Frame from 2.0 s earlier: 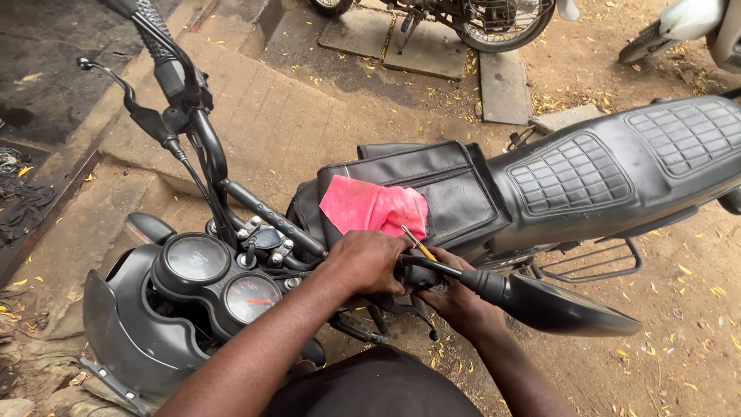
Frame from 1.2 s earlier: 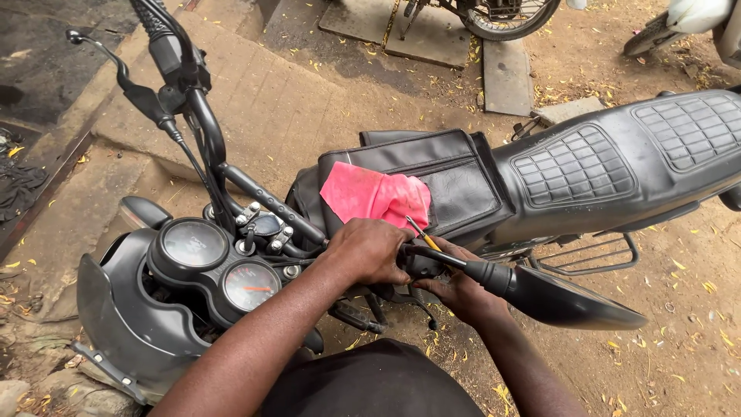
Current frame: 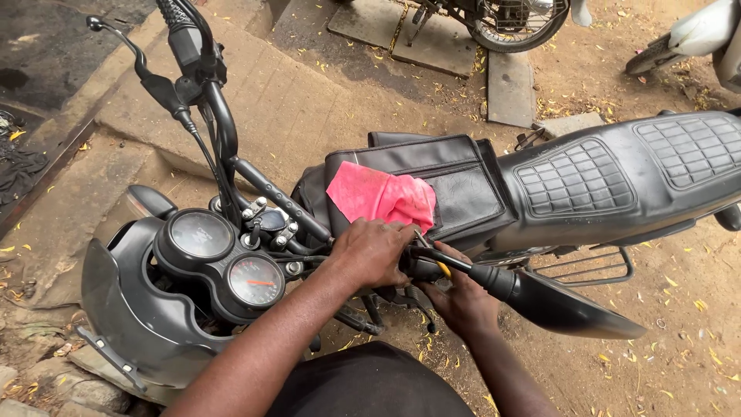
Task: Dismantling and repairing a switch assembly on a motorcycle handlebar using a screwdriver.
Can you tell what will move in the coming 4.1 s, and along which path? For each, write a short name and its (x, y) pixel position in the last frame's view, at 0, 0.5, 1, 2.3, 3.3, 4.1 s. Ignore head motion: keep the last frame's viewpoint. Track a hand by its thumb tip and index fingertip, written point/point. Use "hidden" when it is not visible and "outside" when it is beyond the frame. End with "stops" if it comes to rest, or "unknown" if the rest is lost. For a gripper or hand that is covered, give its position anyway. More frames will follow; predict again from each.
screwdriver with green handle and yellow shaft: (441, 265) (439, 263) (441, 264) (445, 262) (428, 243) (432, 258)
left hand: (405, 286)/(408, 239) (404, 283)/(396, 260) (403, 285)/(414, 242) (407, 285)/(413, 248) (388, 297)/(403, 282) (399, 275)/(417, 260)

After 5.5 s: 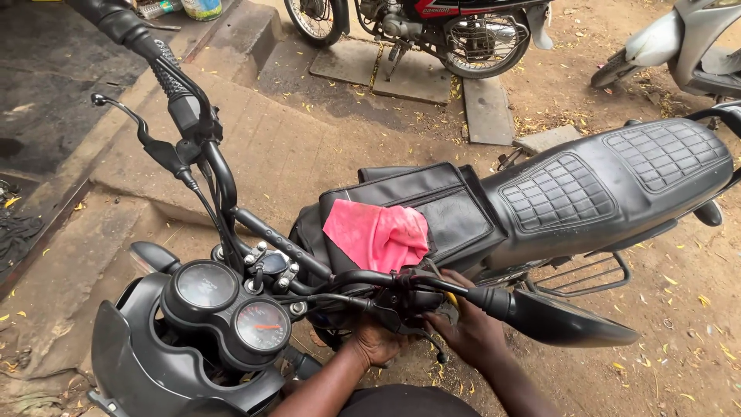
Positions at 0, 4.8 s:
screwdriver with green handle and yellow shaft: (449, 295) (506, 340)
handlebar switch housing: (424, 299) (382, 387)
left hand: (385, 291)/(421, 297) (367, 356)/(401, 349)
right hand: (425, 325)/(435, 278) (469, 344)/(456, 344)

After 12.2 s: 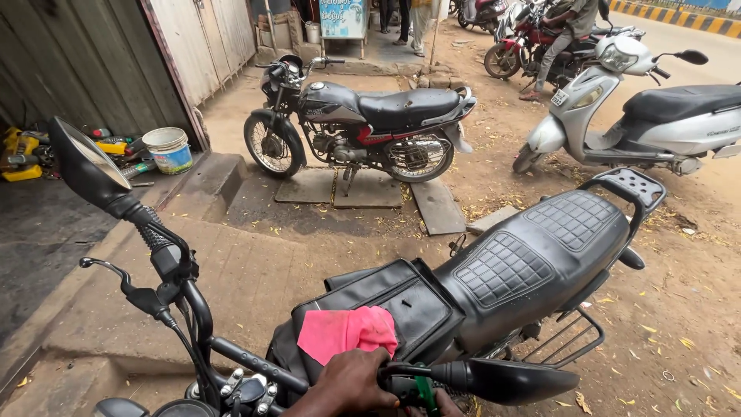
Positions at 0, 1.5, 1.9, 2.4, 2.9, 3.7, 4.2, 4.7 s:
screwdriver with green handle and yellow shaft: (425, 393) (412, 387) (405, 387) (407, 385) (414, 381) stops
right hand: (409, 405)/(419, 394) (410, 415)/(412, 359) (404, 412)/(408, 357) (401, 416)/(406, 356) (409, 409)/(414, 350) stops

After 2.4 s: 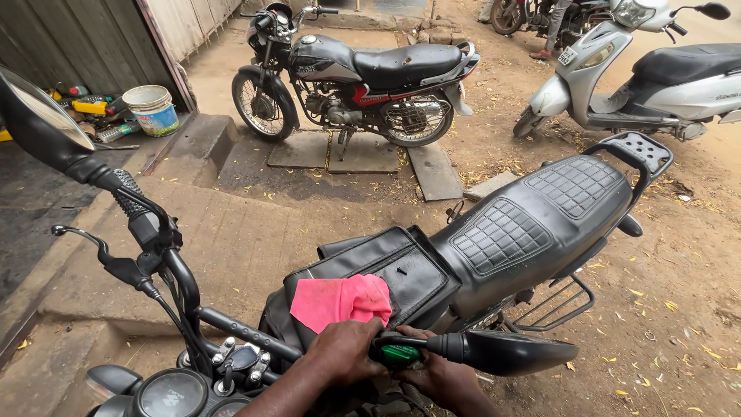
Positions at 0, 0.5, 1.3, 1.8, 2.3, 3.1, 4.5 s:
screwdriver with green handle and yellow shaft: (401, 353) (407, 349) (413, 347) (414, 347) (411, 348) (416, 351) (427, 331)
left hand: (383, 373)/(373, 338) (387, 368)/(377, 331) (385, 372)/(376, 329) (385, 367)/(375, 332) (381, 367)/(378, 334) (381, 368)/(380, 331) (388, 373)/(388, 332)
right hand: (395, 382)/(400, 326) (403, 376)/(408, 319) (406, 369)/(412, 322) (405, 368)/(412, 324) (404, 367)/(411, 323) (406, 365)/(412, 324) (422, 367)/(423, 322)

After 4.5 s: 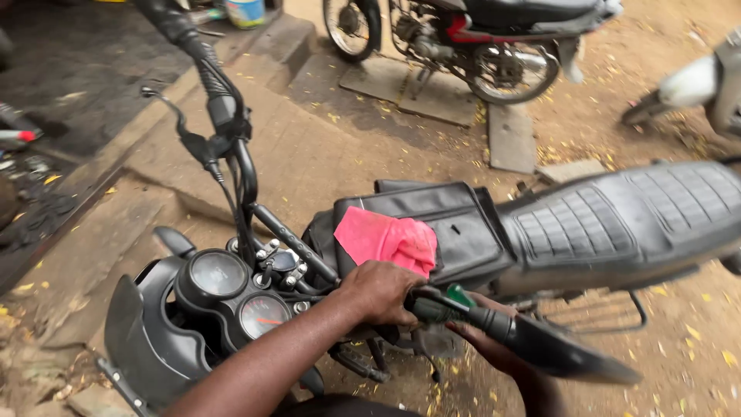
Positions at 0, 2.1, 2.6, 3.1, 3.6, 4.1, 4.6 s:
screwdriver with green handle and yellow shaft: (456, 299) hidden hidden (420, 295) (428, 315) stops
left hand: (411, 327)/(418, 290) (395, 262)/(400, 248) (371, 243)/(376, 231) (406, 310)/(409, 274) (418, 325)/(411, 300) (414, 325)/(410, 294) (413, 339)/(416, 298)

